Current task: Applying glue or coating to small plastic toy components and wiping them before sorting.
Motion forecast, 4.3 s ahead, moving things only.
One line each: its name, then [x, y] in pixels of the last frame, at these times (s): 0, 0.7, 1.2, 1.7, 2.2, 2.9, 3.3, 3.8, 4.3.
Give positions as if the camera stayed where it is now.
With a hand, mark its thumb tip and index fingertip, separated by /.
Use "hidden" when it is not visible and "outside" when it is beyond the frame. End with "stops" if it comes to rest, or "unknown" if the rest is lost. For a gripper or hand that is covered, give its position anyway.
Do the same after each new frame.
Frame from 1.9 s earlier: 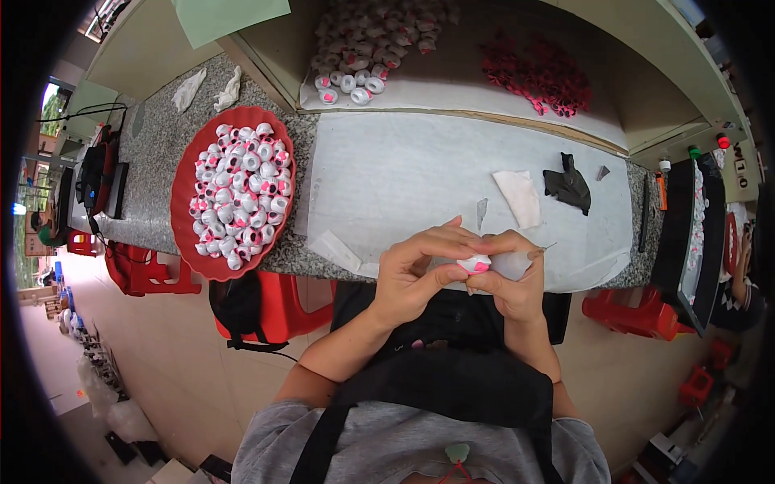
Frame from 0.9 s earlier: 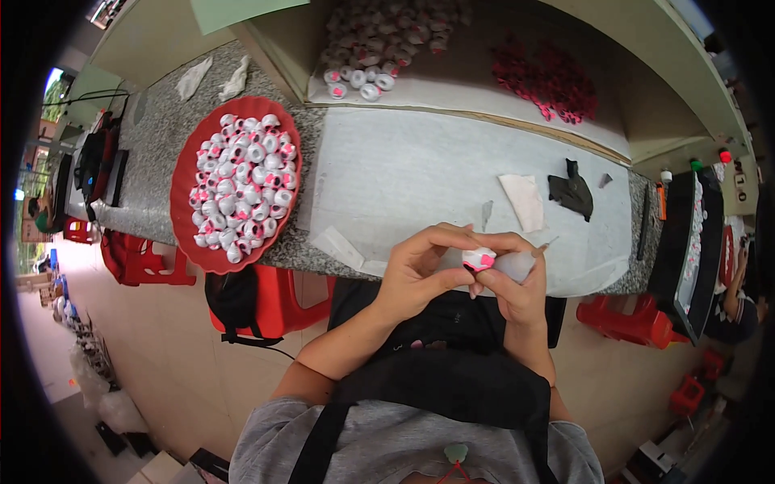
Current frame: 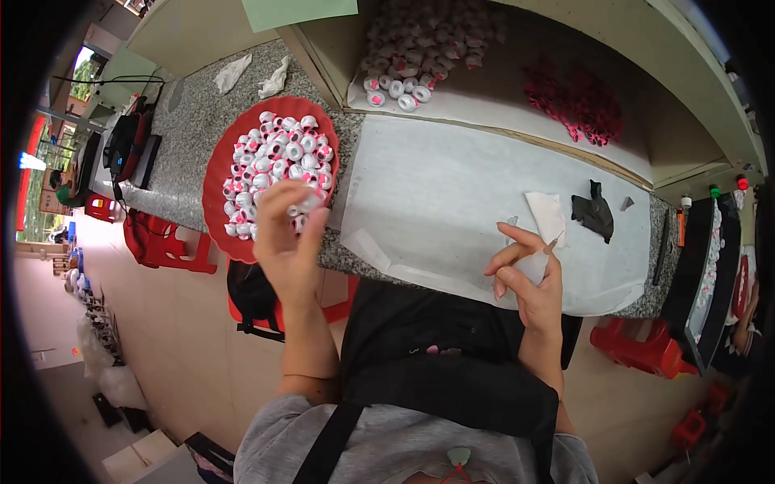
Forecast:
translucent glue bottle with needle tip: [530, 267] [550, 265] [600, 289] [569, 327] [569, 331] [565, 333] [565, 336] [560, 331] [598, 234]
white toy head with pink bow: [407, 103] [416, 123] [494, 244] [493, 252] [494, 254] [498, 255] [498, 259] [500, 257] [450, 214]
left hand: [326, 210]/[306, 191] [430, 132]/[428, 120] [488, 262]/[489, 221] [488, 272]/[492, 232] [489, 276]/[493, 236] [493, 277]/[495, 237] [495, 283]/[495, 242] [496, 281]/[501, 248] [447, 236]/[439, 201]
right hand: [502, 272]/[503, 228] [551, 276]/[554, 243] [598, 302]/[612, 276] [542, 348]/[584, 315] [539, 346]/[584, 319] [521, 344]/[577, 322] [535, 353]/[583, 327] [535, 343]/[581, 322] [581, 237]/[606, 224]

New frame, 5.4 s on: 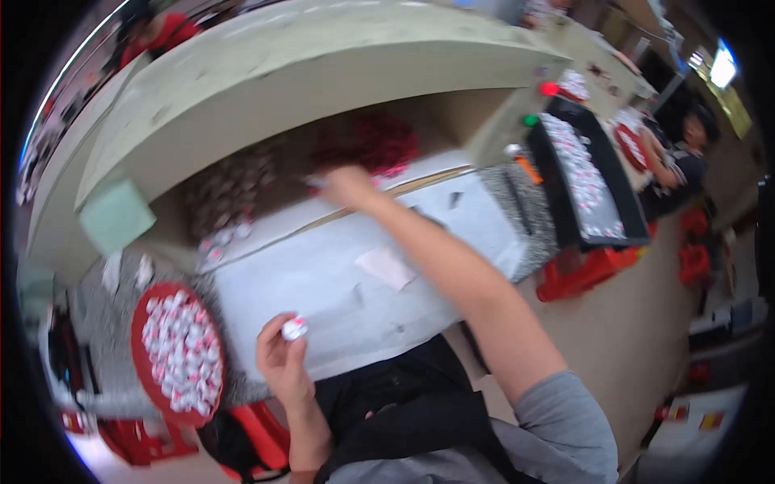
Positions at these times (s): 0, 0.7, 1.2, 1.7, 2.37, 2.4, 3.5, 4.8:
translucent glue bottle with needle tip: [320, 183] [337, 198] [392, 296] [388, 312] [383, 322] [383, 322] [384, 322] [365, 333]
white toy head with pink bow: [294, 328] [301, 320] [324, 321] [343, 328] [353, 336] [353, 337] [352, 332] [329, 347]
tiny pink toy sunglasses: hidden hidden [359, 313] [350, 334] [353, 343] [354, 344] [351, 339] hidden
left hand: [303, 340]/[280, 317] [310, 333]/[291, 310] [330, 335]/[311, 311] [345, 339]/[336, 321] [348, 350]/[340, 328] [349, 349]/[342, 329] [347, 347]/[343, 325] [321, 359]/[313, 339]
right hand: [326, 191]/[321, 181] [334, 213]/[331, 199] [367, 315]/[367, 305] [361, 334]/[362, 324] [358, 350]/[351, 323] [359, 349]/[353, 323] [360, 343]/[348, 318] [342, 360]/[327, 340]

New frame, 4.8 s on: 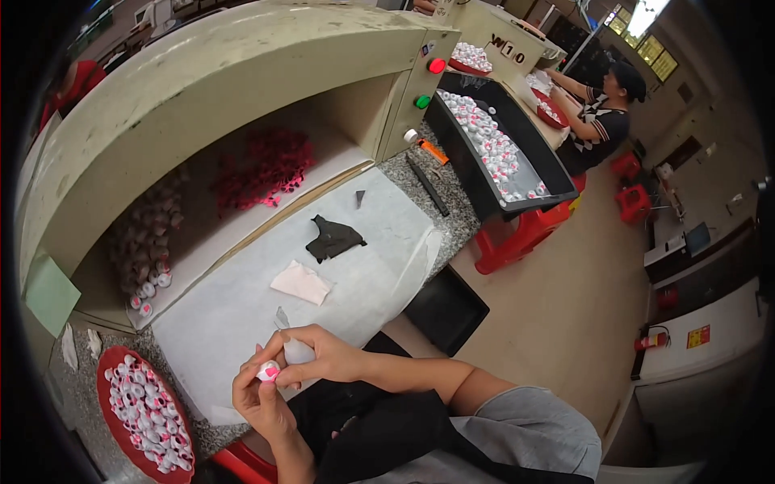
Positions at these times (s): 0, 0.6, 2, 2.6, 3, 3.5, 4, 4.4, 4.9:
translucent glue bottle with needle tip: [298, 351] [325, 344] [331, 297] [340, 350] [334, 368] [337, 369] [341, 369] [341, 372] [340, 375]
white toy head with pink bow: [269, 371] [301, 363] hidden hidden hidden hidden hidden hidden hidden
white toy head with pink bow: [163, 280] [163, 280] [217, 305] [257, 359] [254, 362] [258, 360] [261, 361] [262, 361] [268, 362]
left hand: [265, 384]/[254, 365] [299, 374]/[288, 361] [233, 310]/[221, 294] [281, 367]/[257, 342] [278, 369]/[255, 344] [282, 367]/[259, 343] [285, 368]/[263, 344] [287, 368]/[265, 344] [296, 368]/[273, 348]
right hand: [282, 382]/[263, 365] [311, 369]/[297, 354] [338, 312]/[324, 288] [337, 377]/[346, 327] [330, 405]/[341, 349] [328, 403]/[342, 354] [331, 399]/[351, 352] stops

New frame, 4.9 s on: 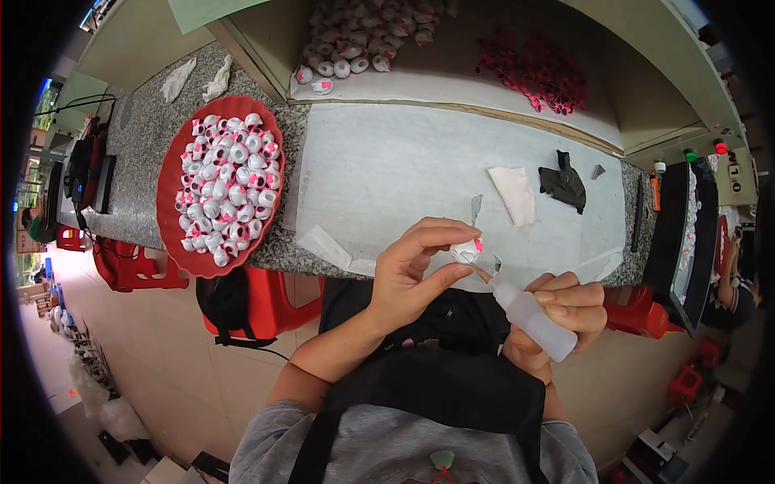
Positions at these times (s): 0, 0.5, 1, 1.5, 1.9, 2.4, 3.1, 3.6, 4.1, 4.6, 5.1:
translucent glue bottle with needle tip: [536, 322] [547, 298] [506, 69] [541, 131] [521, 251] [516, 250] [501, 257] [503, 250] [496, 253] [517, 273] [513, 229]
white toy head with pink bow: [466, 249] [452, 235] [380, 205] [396, 199] [445, 230] [455, 240] [459, 250] [463, 245] [455, 243] [473, 272] hidden
tiny pink toy sunglasses: hidden hidden hidden [494, 122] [464, 251] [459, 250] [458, 260] [458, 253] [450, 252] hidden hidden
left hand: [465, 270]/[467, 235] [455, 257]/[453, 221] [388, 224]/[369, 185] [404, 220]/[389, 182] [443, 247]/[440, 211] [448, 255]/[451, 228] [444, 264]/[448, 236] [449, 257]/[454, 233] [445, 259]/[447, 231] [461, 289]/[463, 265] [369, 82]/[365, 67]
right hand: [513, 339]/[560, 313] [516, 309]/[559, 290] [491, 80]/[500, 69] [505, 131]/[508, 128] [474, 255]/[484, 243] [471, 255]/[482, 245] [455, 266]/[459, 235] [462, 259]/[462, 226] [458, 257]/[456, 225] [479, 278]/[484, 245] [498, 236]/[511, 198]

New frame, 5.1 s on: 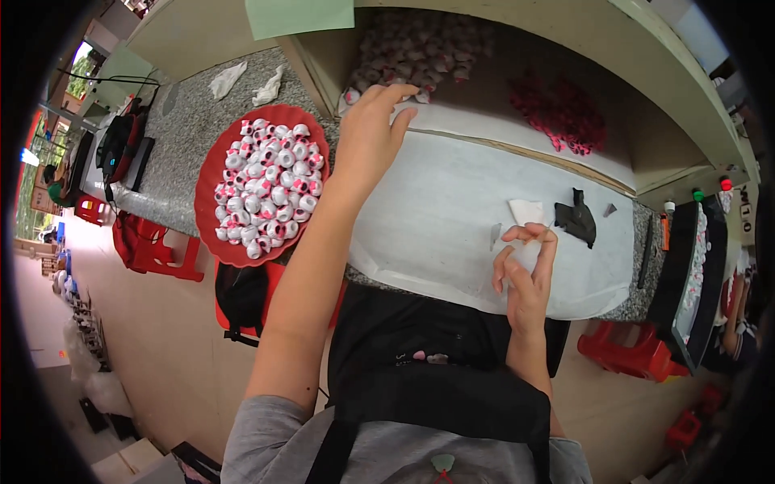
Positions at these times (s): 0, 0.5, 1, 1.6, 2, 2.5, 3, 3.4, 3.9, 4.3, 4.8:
translucent glue bottle with needle tip: [526, 255] [547, 266] [596, 284] [543, 322] [546, 326] [548, 329] [546, 331] [539, 332] [574, 240] [546, 131] [546, 163]
white toy head with pink bow: [421, 96] [429, 90] [480, 240] [476, 258] [477, 259] [482, 263] [482, 266] [482, 265] [418, 214] [421, 221] [415, 217]
left hand: [413, 113]/[410, 99] [424, 100]/[423, 91] [471, 255]/[475, 223] [468, 273]/[472, 237] [471, 275]/[475, 239] [475, 278]/[480, 243] [475, 282]/[482, 247] [475, 283]/[484, 251] [422, 237]/[414, 199] [423, 240]/[415, 203] [416, 233]/[409, 198]
right hand: [512, 261]/[526, 228] [545, 277]/[547, 241] [597, 290]/[610, 272] [512, 351]/[560, 313] [515, 348]/[560, 317] [518, 350]/[564, 322] [523, 351]/[568, 323] [515, 339]/[556, 322] [561, 240]/[581, 230] [548, 136]/[552, 124] [548, 167]/[547, 153]

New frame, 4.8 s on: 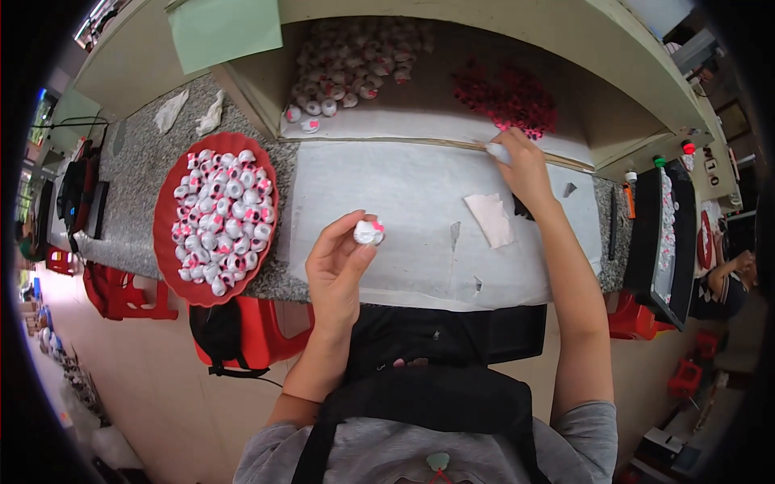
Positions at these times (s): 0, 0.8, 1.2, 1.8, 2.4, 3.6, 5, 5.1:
translucent glue bottle with needle tip: [499, 152] [491, 272] [481, 272] [480, 281] [482, 283] [497, 273] [488, 253] [497, 261]
white toy head with pink bow: [369, 232] [437, 258] [436, 264] [445, 280] [446, 281] [464, 274] hidden hidden
left hand: [374, 248]/[361, 213] [434, 274]/[437, 246] [433, 281]/[436, 253] [434, 296]/[438, 267] [433, 291]/[438, 270] [447, 289]/[455, 267] [348, 141]/[347, 119] [388, 88]/[386, 76]
right hand: [501, 156]/[499, 143] [456, 277]/[458, 270] [446, 278]/[457, 264] [442, 295]/[446, 262] [443, 298]/[448, 269] [470, 280]/[466, 250] [480, 266]/[484, 235] [490, 273]/[493, 247]

